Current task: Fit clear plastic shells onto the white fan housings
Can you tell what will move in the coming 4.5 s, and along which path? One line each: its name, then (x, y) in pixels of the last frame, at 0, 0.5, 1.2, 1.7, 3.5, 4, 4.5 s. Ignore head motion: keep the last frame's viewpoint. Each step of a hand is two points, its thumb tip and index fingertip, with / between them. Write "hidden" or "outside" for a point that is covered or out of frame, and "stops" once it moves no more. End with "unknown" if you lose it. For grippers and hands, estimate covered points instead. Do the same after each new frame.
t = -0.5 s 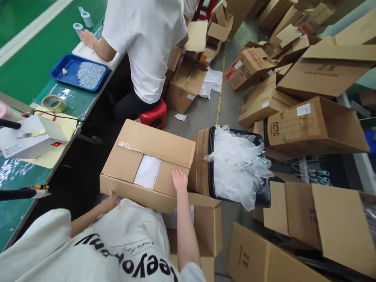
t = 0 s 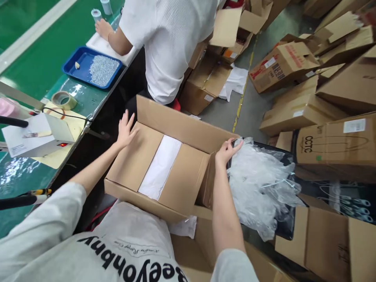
cardboard box: (162, 166) (163, 168) (173, 169) (172, 164) (162, 165) stops
white packing paper sheet: (160, 167) (160, 167) (160, 167) (160, 167) (174, 169) (201, 179) (241, 193)
left hand: (141, 128)/(135, 116) (164, 128)/(157, 127) (165, 125)/(163, 121) (155, 165)/(156, 154) (174, 188)/(180, 178) (169, 186)/(175, 178) (158, 169)/(161, 168)
right hand: (225, 137)/(228, 136) (194, 139)/(194, 142) (233, 194)/(230, 188) (217, 189)/(224, 183) (182, 191)/(191, 181) unknown

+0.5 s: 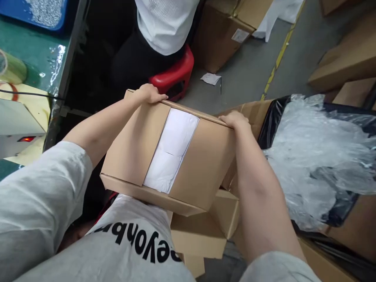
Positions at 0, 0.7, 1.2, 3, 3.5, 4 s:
cardboard box: (170, 155) (185, 159) (182, 150) (169, 153) stops
white packing paper sheet: (171, 151) (171, 151) (171, 151) (187, 162) (234, 180) (326, 214)
left hand: (166, 98)/(156, 99) (167, 92)/(165, 87) (159, 157)/(158, 141) (187, 186)/(195, 171) (181, 185)/(188, 173) (164, 159)/(168, 157)
right hand: (216, 111)/(214, 116) (289, 199)/(280, 187) (247, 178)/(255, 168) (200, 193)/(211, 174) unknown

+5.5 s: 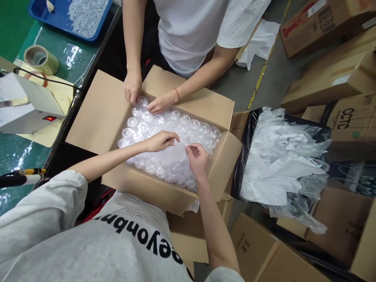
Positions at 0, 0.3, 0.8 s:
left hand: (173, 143)/(178, 143) (171, 150)/(171, 151) (145, 133)/(144, 136)
right hand: (184, 147)/(184, 148) (174, 153)/(174, 150) (180, 157)/(180, 160)

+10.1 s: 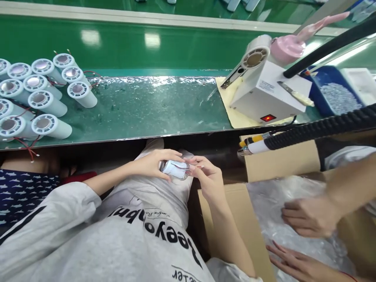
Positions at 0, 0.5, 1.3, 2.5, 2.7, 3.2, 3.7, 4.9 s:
white fan housing: (175, 168) (178, 172) (213, 157) (201, 185) (201, 186) (200, 188) (199, 188) hidden
clear plastic shell: (180, 169) (181, 174) (215, 159) (205, 187) (204, 188) (204, 190) (202, 190) hidden
left hand: (174, 183)/(184, 163) (175, 189)/(192, 161) (216, 163)/(220, 148) (196, 200)/(223, 181) (195, 202)/(224, 183) (195, 202)/(222, 185) (198, 205)/(219, 179) unknown
right hand: (188, 164)/(190, 174) (182, 186)/(185, 171) (213, 169)/(223, 162) (216, 200)/(216, 181) (225, 195)/(214, 182) (232, 184)/(202, 188) (201, 204)/(208, 182) (274, 205)/(286, 206)

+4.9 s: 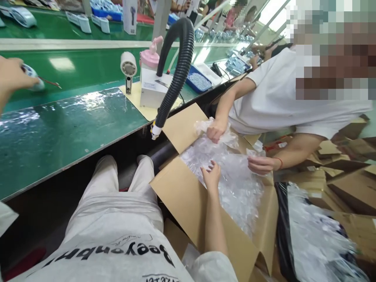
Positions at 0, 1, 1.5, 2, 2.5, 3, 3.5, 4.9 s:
white fan housing: hidden outside (105, 183) (117, 180) (115, 181) (146, 151) (143, 161) (134, 185)
clear plastic shell: hidden hidden (134, 166) (128, 178) (125, 181) (150, 153) (147, 163) (141, 185)

